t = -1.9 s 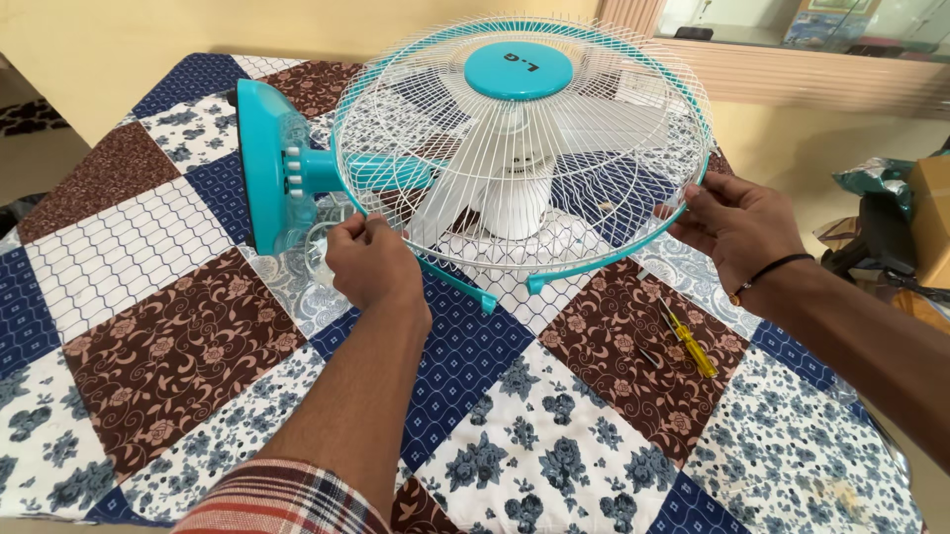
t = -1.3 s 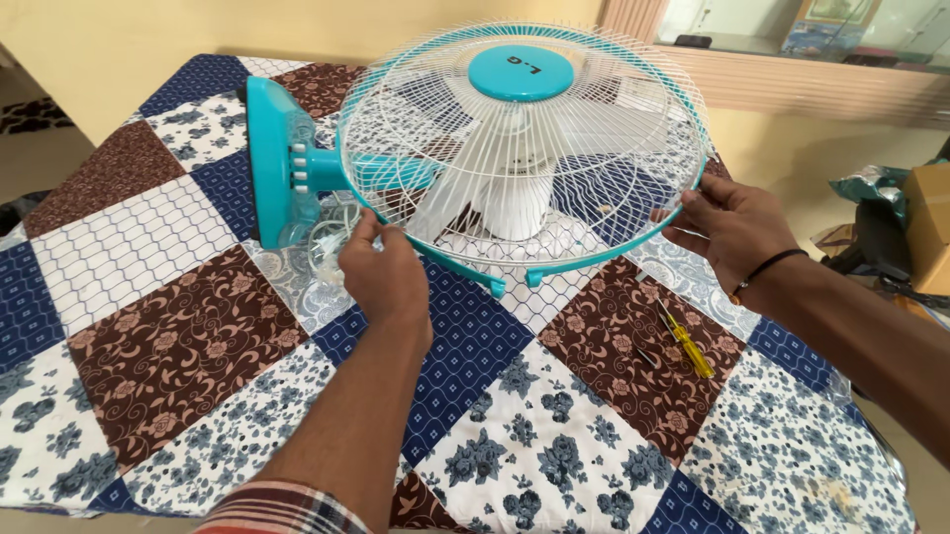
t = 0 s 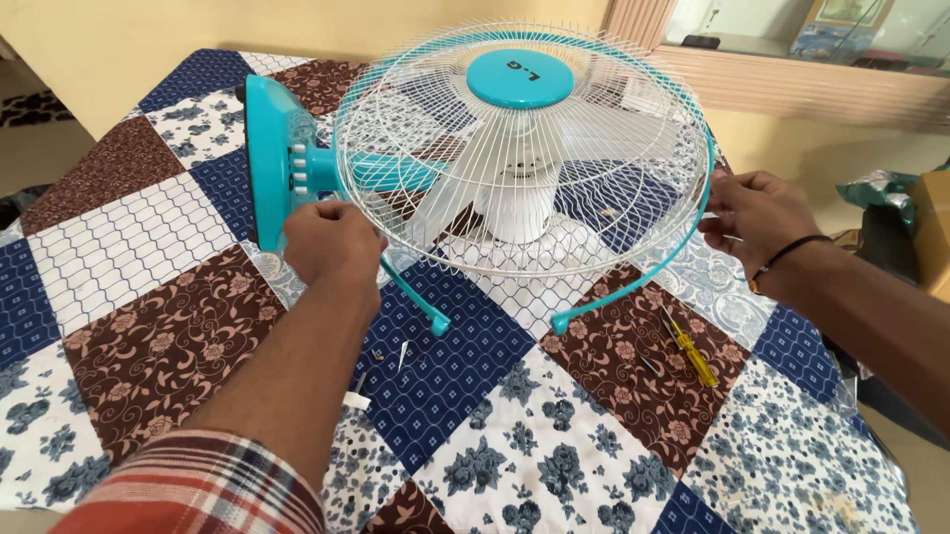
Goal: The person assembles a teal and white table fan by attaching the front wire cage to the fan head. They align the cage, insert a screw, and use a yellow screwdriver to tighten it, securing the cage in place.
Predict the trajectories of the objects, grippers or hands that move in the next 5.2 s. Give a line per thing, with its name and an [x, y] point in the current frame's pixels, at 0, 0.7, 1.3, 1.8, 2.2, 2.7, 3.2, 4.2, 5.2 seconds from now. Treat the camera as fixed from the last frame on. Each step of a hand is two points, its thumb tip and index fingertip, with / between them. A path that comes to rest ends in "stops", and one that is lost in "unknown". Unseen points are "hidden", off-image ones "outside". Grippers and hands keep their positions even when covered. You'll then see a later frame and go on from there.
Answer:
white wire front cage with teal cap: [521, 132] [521, 132] [521, 132] [521, 132] [521, 132] [528, 136] [530, 137] [530, 142] [534, 146]
teal plastic rim band: [524, 172] [522, 181] [532, 178] [535, 173] [527, 181] [558, 211] [550, 203] [547, 206] [554, 215]
left hand: [355, 212]/[359, 212] [330, 187]/[321, 182] [327, 176]/[317, 153] [328, 166]/[336, 147] [331, 178]/[337, 151] [335, 182]/[337, 158] [338, 186]/[340, 158] [333, 188]/[327, 165] [340, 189]/[338, 167]
right hand: [715, 173]/[718, 191] [718, 201]/[719, 192] [711, 126]/[700, 135] [710, 125]/[703, 102] [702, 111]/[702, 126] [712, 120]/[702, 117] [703, 120]/[693, 107] [713, 118]/[697, 117] [717, 129]/[697, 131]

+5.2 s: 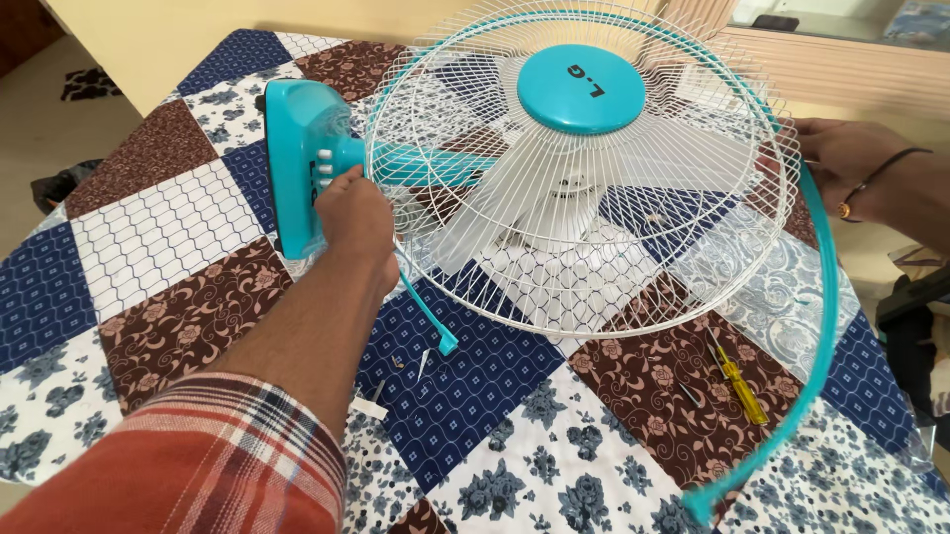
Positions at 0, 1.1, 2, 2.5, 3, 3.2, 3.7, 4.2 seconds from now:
white wire front cage with teal cap: [580, 153] [572, 158] [579, 156] [582, 151] [581, 145] [580, 144] [584, 142] [581, 133]
teal plastic rim band: [597, 225] [582, 219] [579, 205] [580, 199] [579, 196] [578, 192] [579, 186] [577, 184]
left hand: [369, 194]/[368, 168] [360, 194]/[370, 181] [379, 227]/[380, 216] [394, 245]/[378, 210] [389, 233]/[391, 221] [394, 237]/[397, 227] [389, 232]/[406, 238] [411, 245]/[395, 213]
right hand: [795, 132]/[770, 133] [791, 132]/[763, 133] [799, 134]/[766, 135] [804, 138]/[769, 129] [801, 150]/[776, 135] [803, 161]/[780, 139] [804, 157]/[778, 154] [798, 169]/[776, 150]

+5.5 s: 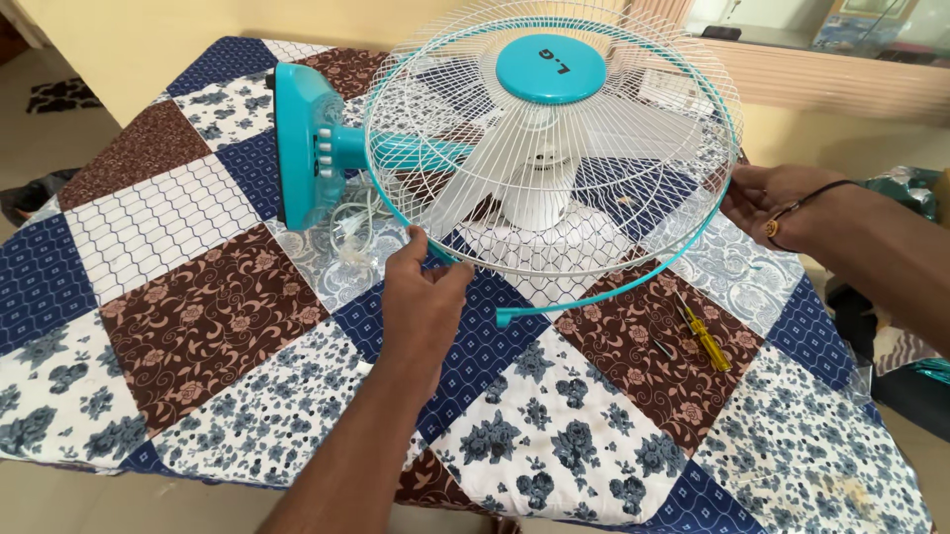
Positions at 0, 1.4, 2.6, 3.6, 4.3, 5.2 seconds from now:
left hand: [470, 266]/[421, 233] [501, 293]/[409, 208] [496, 263]/[416, 214] [491, 244]/[423, 212] [487, 251]/[454, 252] [480, 259]/[466, 248]

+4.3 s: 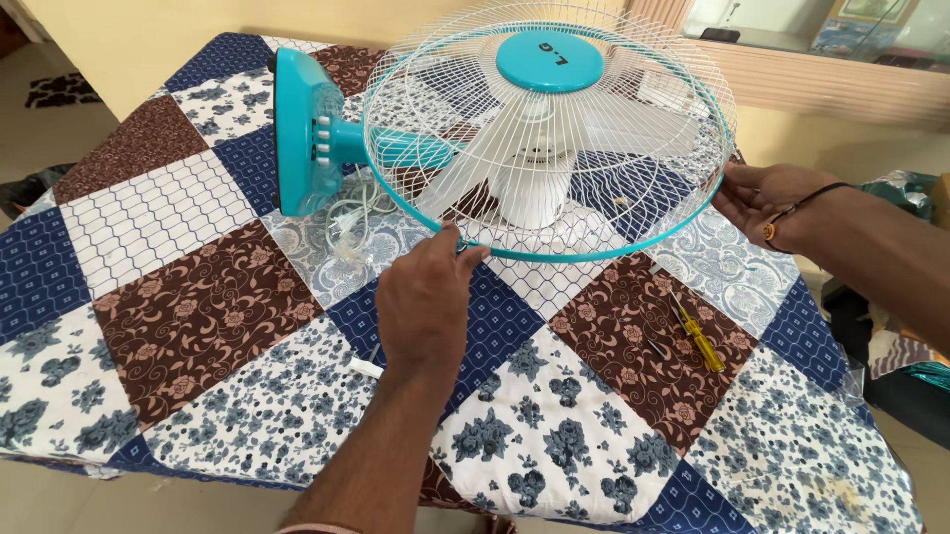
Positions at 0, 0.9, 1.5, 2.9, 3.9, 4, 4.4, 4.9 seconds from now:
teal and white table fan: [478, 157] [479, 161] [478, 159] [486, 173] [511, 175] [514, 174] [515, 171] [490, 167]
white wire front cage with teal cap: [549, 114] [548, 118] [548, 115] [540, 123] [573, 133] [575, 130] [578, 126] [560, 116]
teal plastic rim band: [546, 142] [545, 146] [546, 143] [533, 150] [575, 156] [578, 154] [579, 150] [564, 143]
small metal screw: [656, 349] [656, 349] [656, 349] [656, 349] [669, 364] [673, 355] [602, 276] [543, 276]
left hand: [484, 249]/[452, 251] [478, 257]/[465, 246] [476, 253]/[464, 245] [487, 251]/[467, 246] [488, 254]/[465, 221] stops
right hand: [728, 167]/[725, 174] [729, 168]/[726, 173] [727, 169]/[721, 172] [695, 386]/[691, 379] [669, 358]/[664, 360] [658, 354]/[660, 357] [580, 273]/[578, 268] [545, 269]/[537, 266]

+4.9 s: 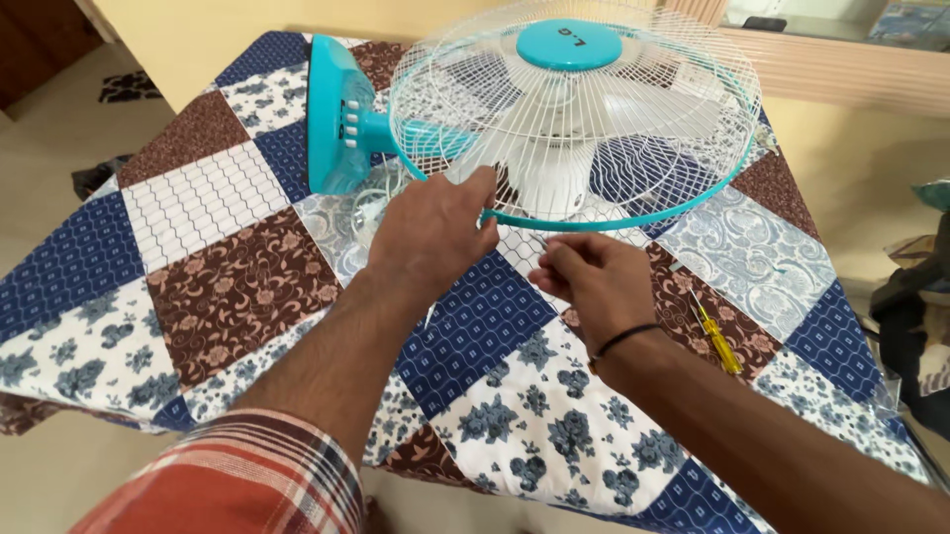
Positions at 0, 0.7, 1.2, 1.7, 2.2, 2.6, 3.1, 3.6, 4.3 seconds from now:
small metal screw: [540, 246] [511, 220] [516, 210] stops
left hand: [495, 224]/[481, 200] [506, 213]/[492, 193] [509, 205]/[492, 193] [510, 203]/[498, 191] [512, 203]/[497, 193] [512, 206]/[499, 195] [519, 203]/[502, 190] [524, 208]/[505, 194] [529, 210]/[508, 199]
right hand: [553, 249]/[546, 246] [539, 229]/[531, 232] [540, 216]/[531, 219] [536, 211]/[525, 216] [536, 208]/[525, 215] [539, 210]/[528, 219] [544, 199]/[533, 210] [542, 209]/[532, 218] [540, 212]/[542, 221]

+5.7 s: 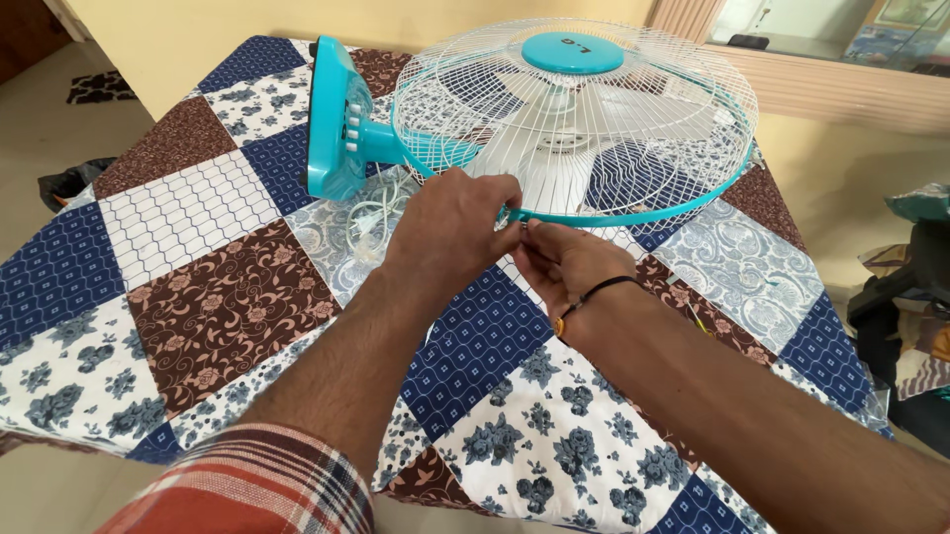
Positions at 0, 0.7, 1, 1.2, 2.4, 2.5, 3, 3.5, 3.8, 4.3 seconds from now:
teal and white table fan: [500, 151] [498, 150] [499, 148] [500, 149] [520, 160] [523, 157] [524, 159] [518, 149] stops
small metal screw: [525, 224] [525, 224] [532, 222] [531, 221] [518, 211] [516, 208] [511, 208] [510, 199] [510, 193] [512, 191]
yellow screwdriver: [701, 325] hidden hidden hidden [709, 348] [712, 343] [697, 299] [619, 221] [616, 222] [610, 216]
left hand: [525, 229]/[507, 209] [517, 234]/[504, 217] [524, 231]/[504, 214] [525, 227]/[501, 213] [514, 217]/[510, 192] [510, 217]/[508, 188] [507, 213]/[503, 189] [508, 210]/[503, 186] [511, 201]/[503, 181] [511, 200]/[505, 177]
right hand: [535, 222]/[530, 228] [538, 227]/[531, 234] [544, 220]/[534, 228] [541, 219]/[530, 228] [713, 356]/[728, 338] [712, 363]/[723, 342] [723, 313]/[706, 306] [637, 226]/[611, 213] [620, 233]/[610, 216] [616, 226]/[599, 219]

